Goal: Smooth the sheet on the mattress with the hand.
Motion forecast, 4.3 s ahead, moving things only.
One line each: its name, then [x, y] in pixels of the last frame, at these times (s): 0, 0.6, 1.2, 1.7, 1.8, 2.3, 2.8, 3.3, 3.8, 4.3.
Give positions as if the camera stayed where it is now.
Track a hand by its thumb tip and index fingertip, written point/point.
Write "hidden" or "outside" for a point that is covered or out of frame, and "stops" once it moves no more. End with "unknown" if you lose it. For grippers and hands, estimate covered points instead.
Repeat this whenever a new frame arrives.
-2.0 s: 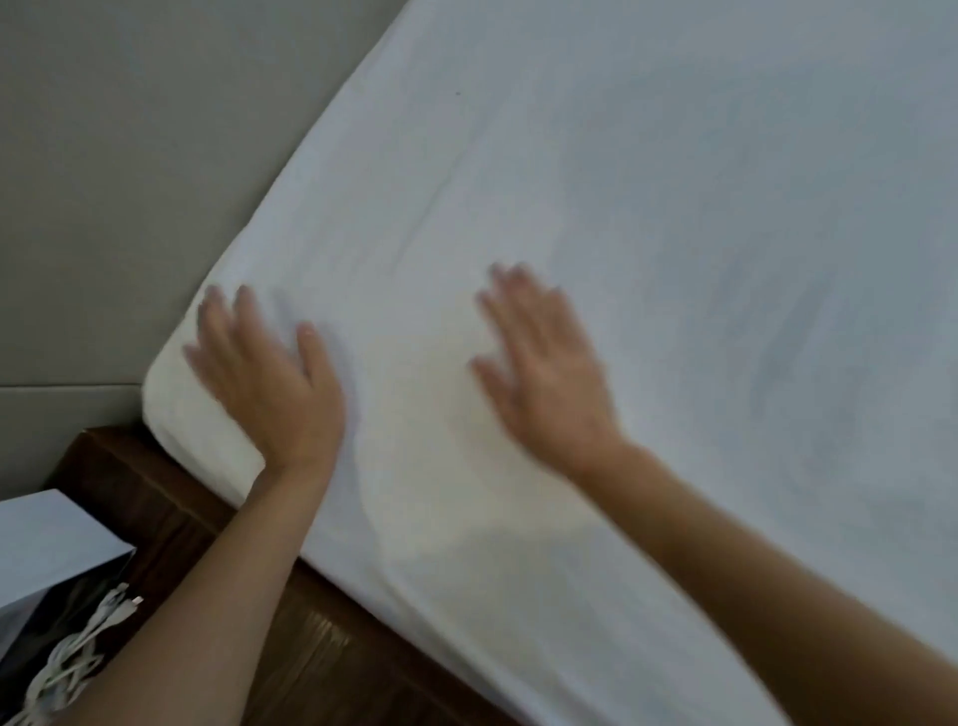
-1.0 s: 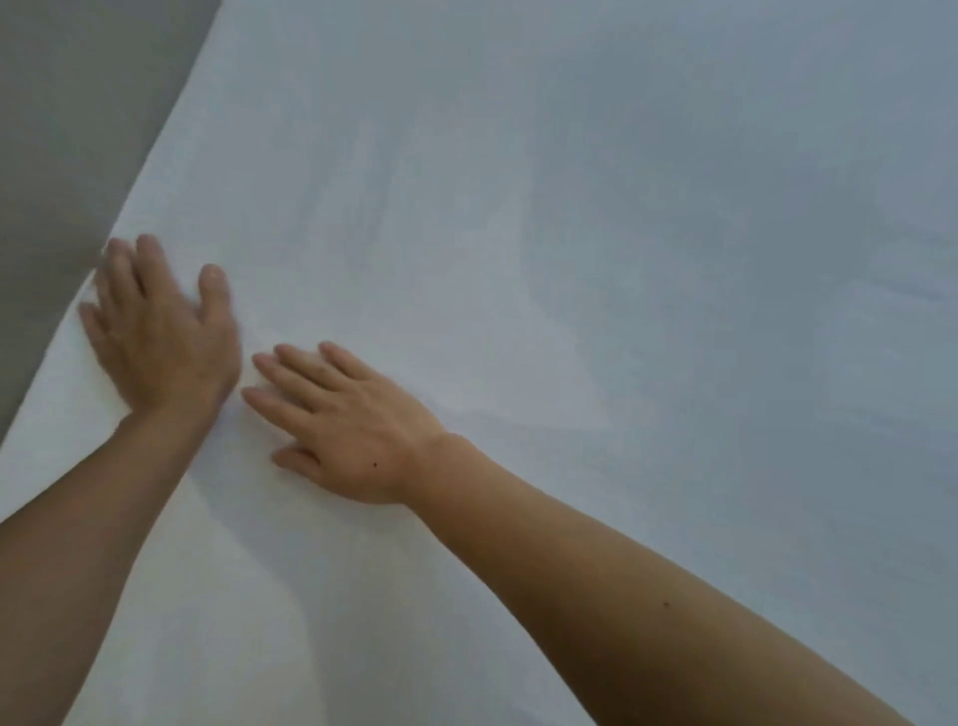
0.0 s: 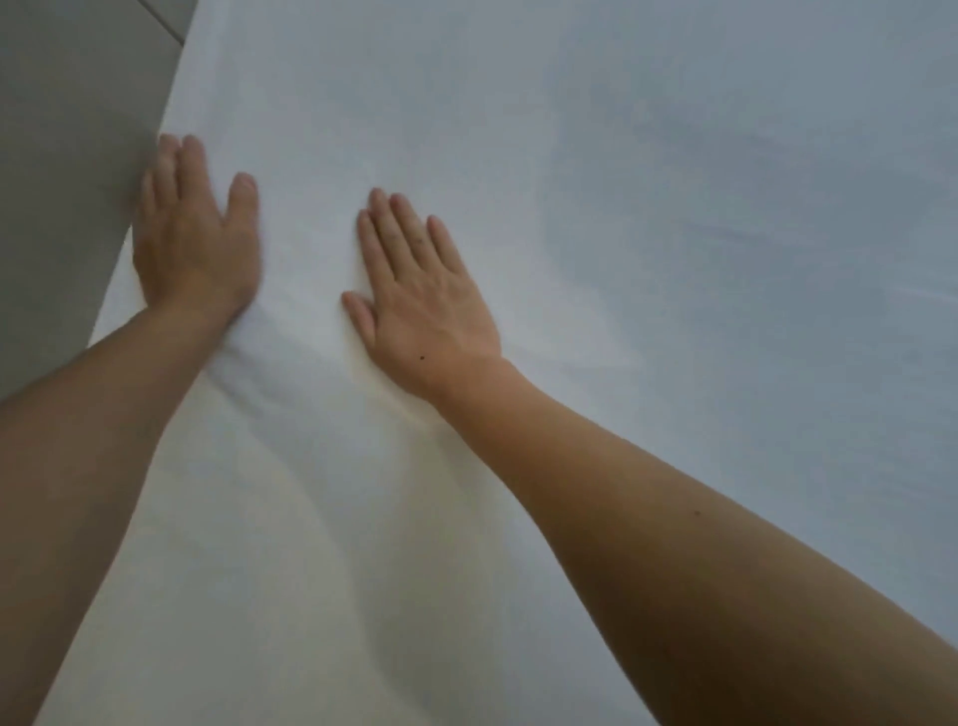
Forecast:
left hand: [240, 177]/[184, 138] [171, 502]/[113, 465] outside outside outside outside unknown
right hand: [350, 287]/[368, 204] [333, 625]/[320, 537] outside outside outside unknown

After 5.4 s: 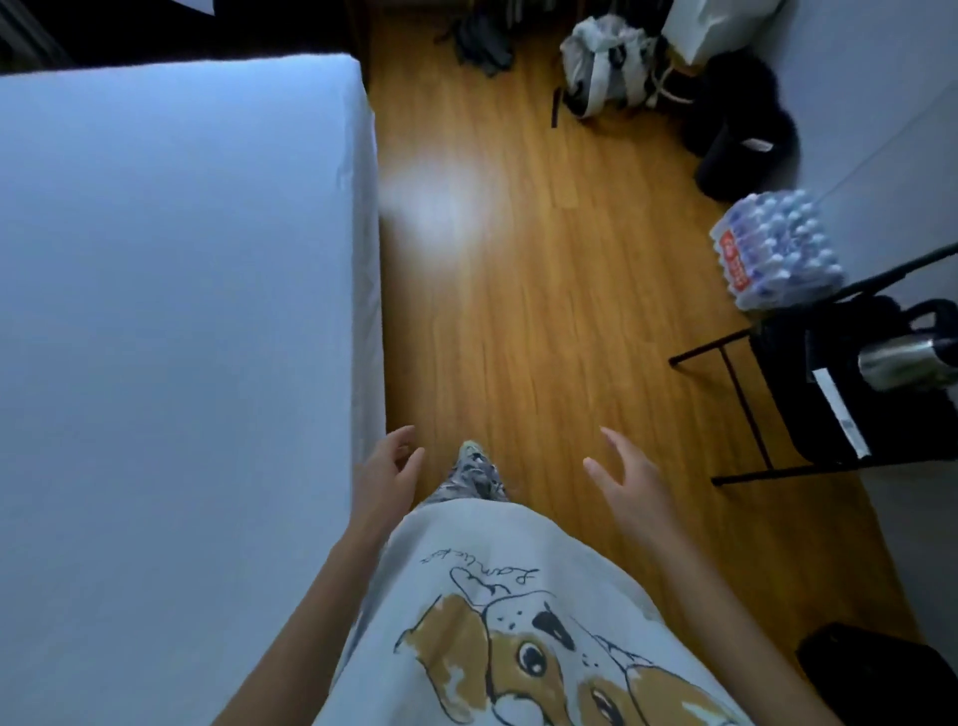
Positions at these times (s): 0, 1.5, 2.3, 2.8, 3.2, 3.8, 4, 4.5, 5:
left hand: [421, 449]/[413, 427] outside outside outside outside outside outside outside outside
right hand: [585, 459]/[600, 426] outside outside outside outside outside outside outside outside

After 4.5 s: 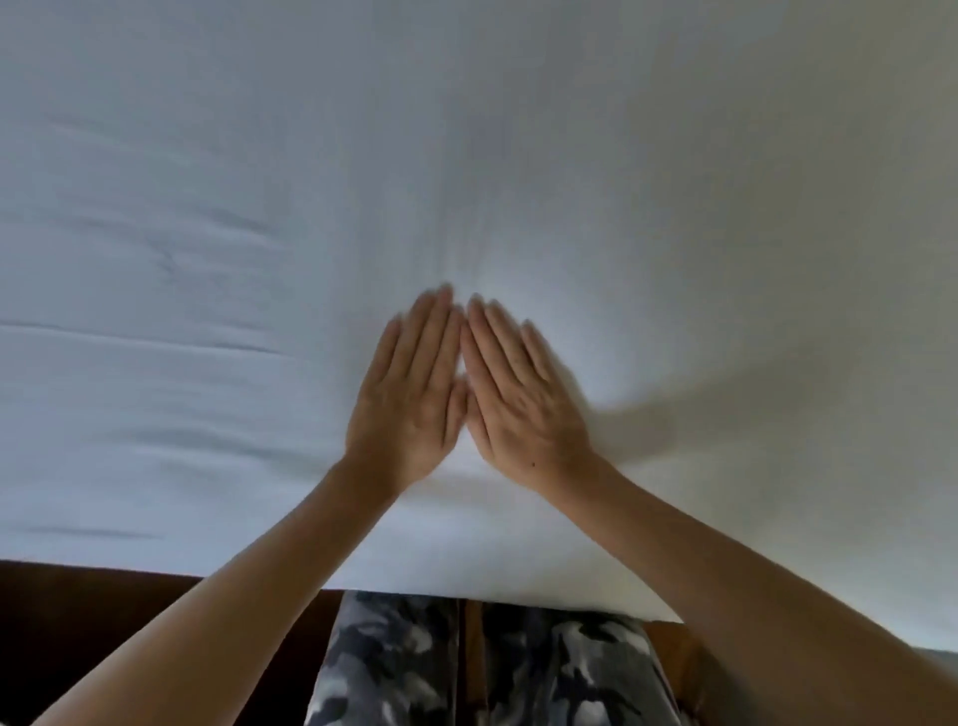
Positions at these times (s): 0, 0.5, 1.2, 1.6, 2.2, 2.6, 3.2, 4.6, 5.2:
left hand: [462, 372]/[447, 307] [425, 521]/[412, 460] [39, 312]/outside [79, 455]/[8, 423] [97, 547]/[33, 521] [61, 514]/outside [593, 464]/[593, 409] [921, 648]/[894, 622] outside
right hand: [472, 381]/[474, 318] [448, 555]/[440, 492] [111, 64]/outside [89, 379]/[71, 292] [139, 577]/[85, 529] [185, 594]/[131, 551] [683, 451]/[698, 399] outside outside

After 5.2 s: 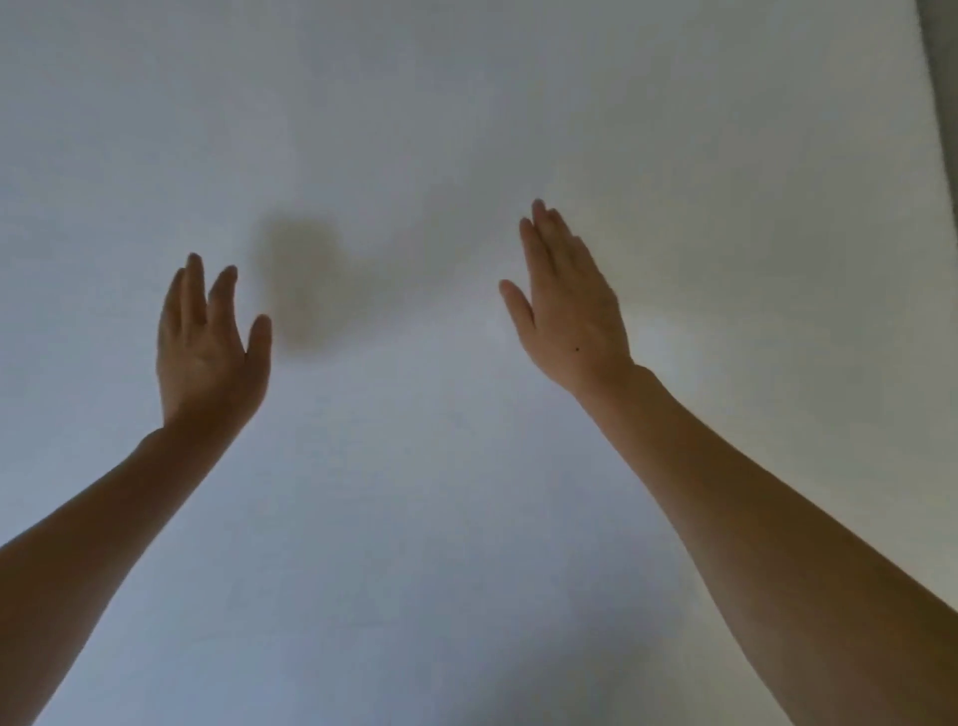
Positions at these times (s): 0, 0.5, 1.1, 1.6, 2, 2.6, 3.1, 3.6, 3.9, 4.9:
left hand: [256, 321]/[221, 275] [179, 221]/[129, 196] [640, 143]/[612, 97] [842, 228]/[818, 163] [918, 345]/[901, 294] outside unknown
right hand: [510, 278]/[534, 220] [301, 199]/[320, 152] [643, 109]/[680, 55] [862, 195]/[919, 153] [902, 307]/[930, 262] outside unknown

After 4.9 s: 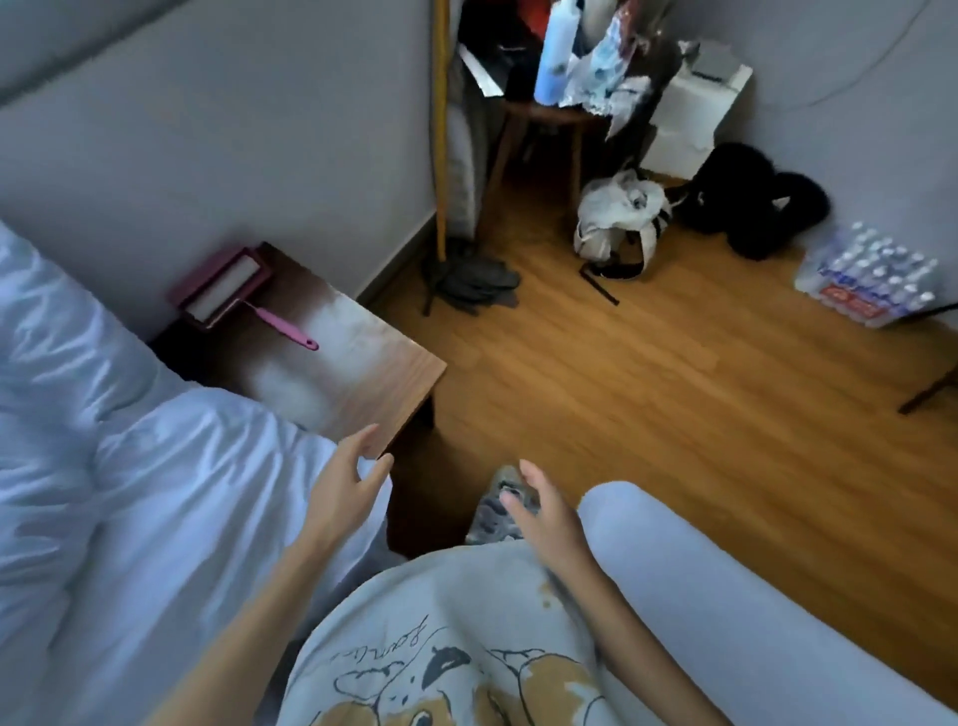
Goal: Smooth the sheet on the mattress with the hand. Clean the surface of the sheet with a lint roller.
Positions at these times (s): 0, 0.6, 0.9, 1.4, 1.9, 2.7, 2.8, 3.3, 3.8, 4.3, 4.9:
lint roller with pink handle: [232, 295] [232, 295] [232, 295] [232, 295] [234, 293] [248, 294] [252, 296] [314, 273] [514, 213] [770, 287] [802, 462]
left hand: [388, 455]/[377, 427] [341, 330]/[320, 318] [264, 314]/[244, 303] [204, 307]/[187, 303] [206, 291]/[183, 280] [220, 282]/[191, 279] [221, 282]/[192, 279] [222, 272]/[198, 269] [449, 220]/[440, 207] [649, 243]/[648, 229] [733, 309]/[740, 321]
right hand: [503, 492]/[517, 458] [435, 283]/[435, 266] [349, 264]/[354, 251] [278, 300]/[289, 288] [262, 320]/[275, 311] [269, 318]/[282, 322] [274, 321]/[286, 326] [342, 308]/[355, 316] [524, 270]/[540, 268] [727, 327]/[733, 333] [739, 432]/[734, 426]

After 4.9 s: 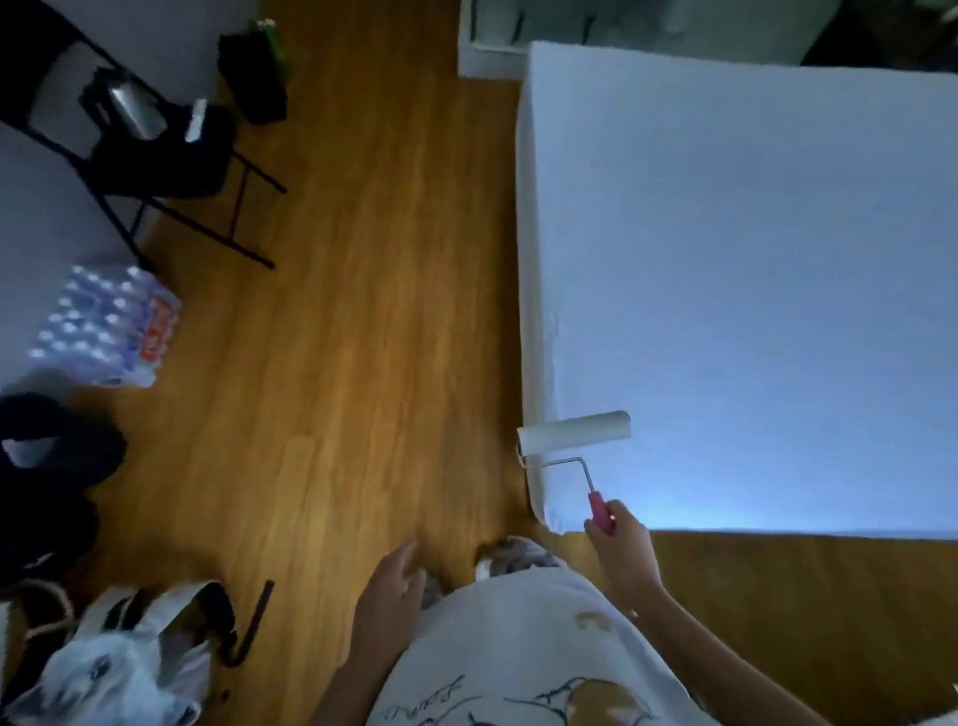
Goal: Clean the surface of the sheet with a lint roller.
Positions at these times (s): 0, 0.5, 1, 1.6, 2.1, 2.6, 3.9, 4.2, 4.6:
lint roller with pink handle: [576, 448] [694, 440] [709, 371] [697, 352] [752, 357] [726, 367] [738, 361] [695, 377] [646, 393]
left hand: [419, 566]/[413, 539] [508, 404]/[512, 389] [578, 286]/[583, 284] [645, 261]/[653, 267] [659, 297]/[667, 289] [657, 300]/[669, 290] [655, 307]/[670, 300] [654, 306]/[668, 299] [651, 315]/[662, 305]
right hand: [587, 516]/[591, 528] [662, 497]/[661, 504] [665, 403]/[661, 405] [654, 341]/[642, 342] [725, 360]/[706, 366] [708, 371]/[705, 376] [715, 370]/[712, 373] [671, 379]/[668, 381] [631, 387]/[630, 399]

